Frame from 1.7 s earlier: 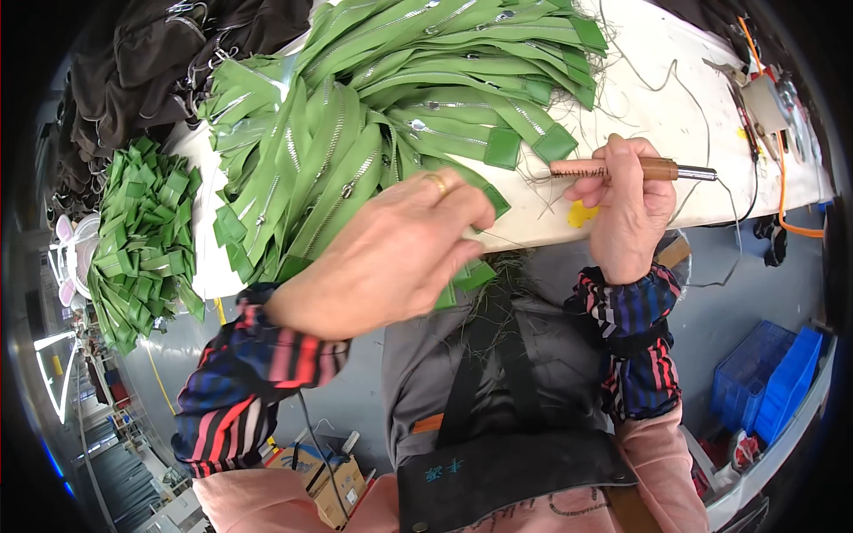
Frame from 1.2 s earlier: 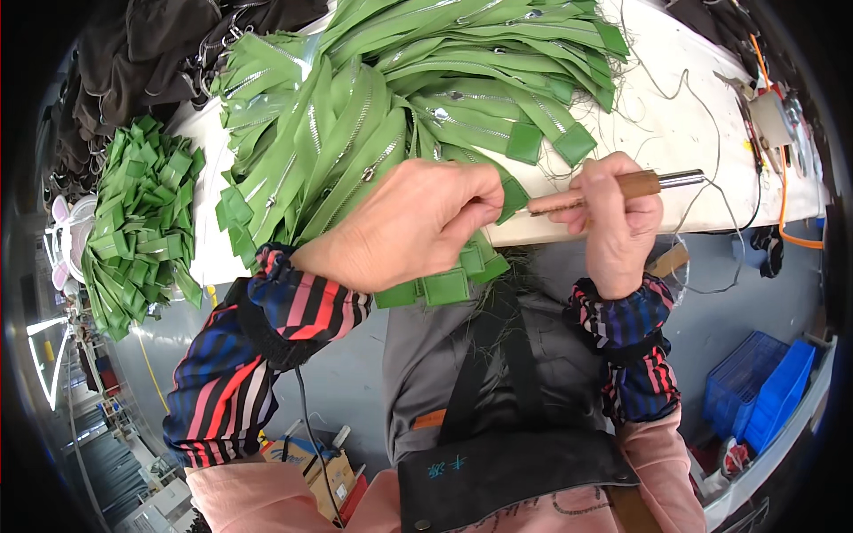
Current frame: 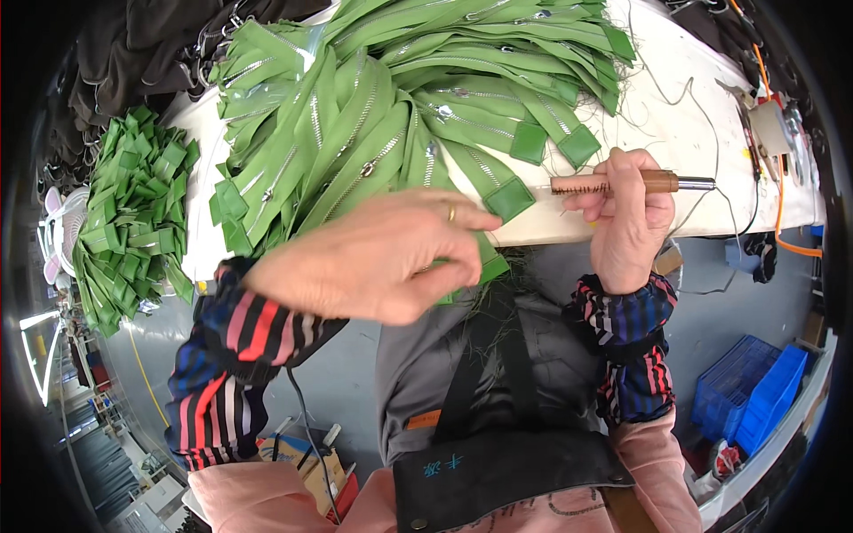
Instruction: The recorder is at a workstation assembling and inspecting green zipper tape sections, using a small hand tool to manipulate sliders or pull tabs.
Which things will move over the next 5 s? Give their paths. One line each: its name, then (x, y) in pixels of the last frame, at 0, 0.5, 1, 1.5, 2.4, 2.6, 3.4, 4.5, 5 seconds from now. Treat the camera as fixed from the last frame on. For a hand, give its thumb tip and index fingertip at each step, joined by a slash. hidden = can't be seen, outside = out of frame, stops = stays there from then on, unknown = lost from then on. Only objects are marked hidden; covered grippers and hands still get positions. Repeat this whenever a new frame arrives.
wooden-handled soldering iron: (629, 183) (650, 170) (651, 170) (636, 171) (615, 169) (624, 170) (656, 176) (618, 165) (614, 166)
green zipper with square end tab: (480, 171) (479, 206) (480, 211) stops
green zipper with square end tab: (481, 127) (481, 127) (477, 114) (524, 157) (527, 158) (528, 158) (521, 149) (506, 183) (508, 184)
left hand: (455, 274)/(459, 268) (481, 184)/(470, 173) (523, 177)/(544, 161) (512, 155)/(508, 158) (519, 156)/(509, 161) (518, 157)/(510, 162) (509, 159)/(521, 131) (517, 149)/(509, 157) (520, 148)/(509, 155)
right hand: (609, 155)/(594, 170) (649, 144)/(628, 160) (653, 142)/(632, 157) (617, 143)/(605, 158) (580, 148)/(578, 161) unknown

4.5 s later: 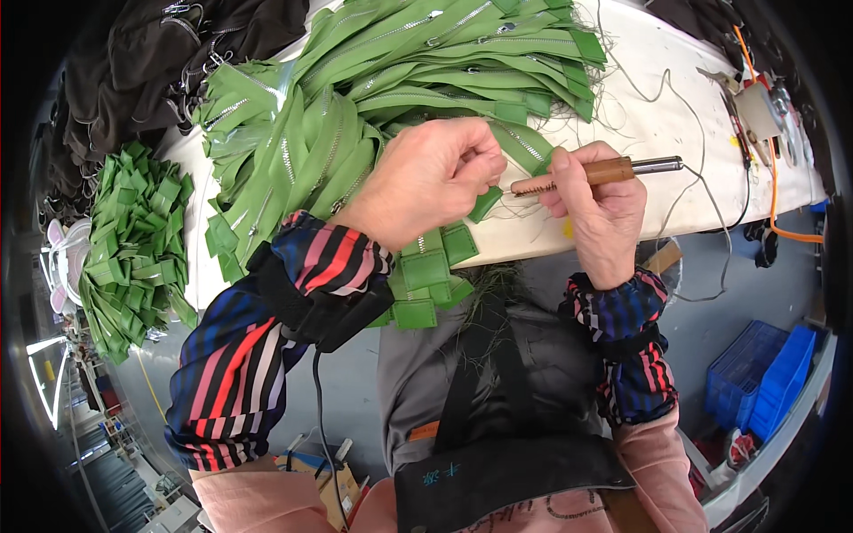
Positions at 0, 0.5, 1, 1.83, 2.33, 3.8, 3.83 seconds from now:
wooden-handled soldering iron: (596, 173) (591, 174) (618, 175) (617, 168) (616, 161) (605, 192) (603, 190)
green zipper with square end tab: (484, 201) (486, 202) (445, 164) (448, 165) (449, 165) (492, 201) (488, 202)
left hand: (494, 165)/(487, 174) (497, 164)/(487, 171) (490, 258)/(485, 261) (451, 164)/(451, 147) (474, 234)/(492, 193) (494, 172)/(481, 175) (493, 171)/(479, 175)
right hand: (554, 155)/(557, 169) (555, 156)/(553, 172) (588, 146)/(581, 160) (627, 142)/(594, 150) (624, 140)/(595, 145) (574, 166)/(570, 183) (571, 166)/(568, 184)

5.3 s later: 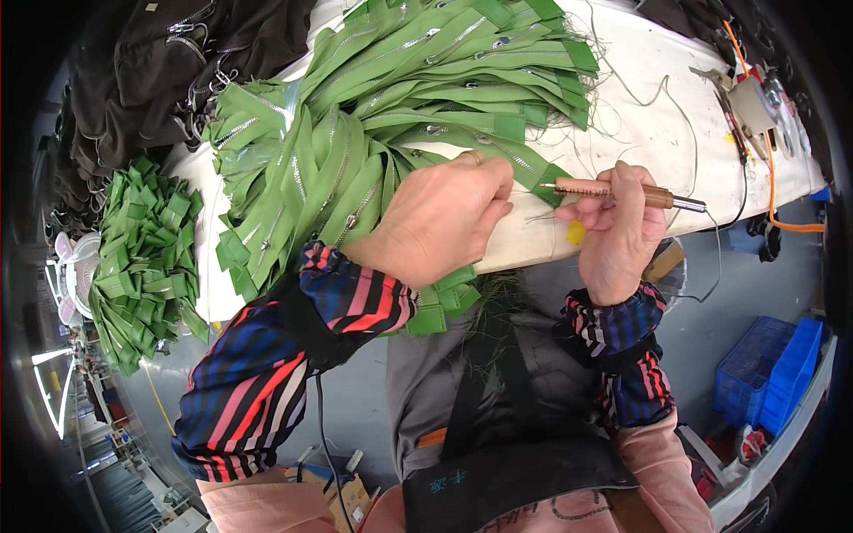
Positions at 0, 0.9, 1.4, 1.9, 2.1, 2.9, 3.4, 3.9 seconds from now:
wooden-handled soldering iron: (626, 193) (594, 191) (593, 191) (595, 191) (595, 191) (609, 205) (616, 208) (627, 204)
green zipper with square end tab: hidden (495, 211) (495, 211) (492, 212) (494, 211) (483, 207) (476, 208) (480, 201)
left hand: (499, 204)/(492, 193) (499, 183)/(483, 184) (499, 184)/(482, 185) (496, 183)/(479, 186) (498, 182)/(480, 186) (478, 193)/(462, 200) (469, 197)/(462, 200) (483, 232)/(494, 186)
right hand: (628, 164)/(604, 177) (556, 174)/(556, 188) (555, 173)/(554, 188) (560, 173)/(557, 186) (556, 172)/(556, 186) (584, 177)/(575, 193) (606, 180)/(598, 206) (632, 171)/(619, 196)

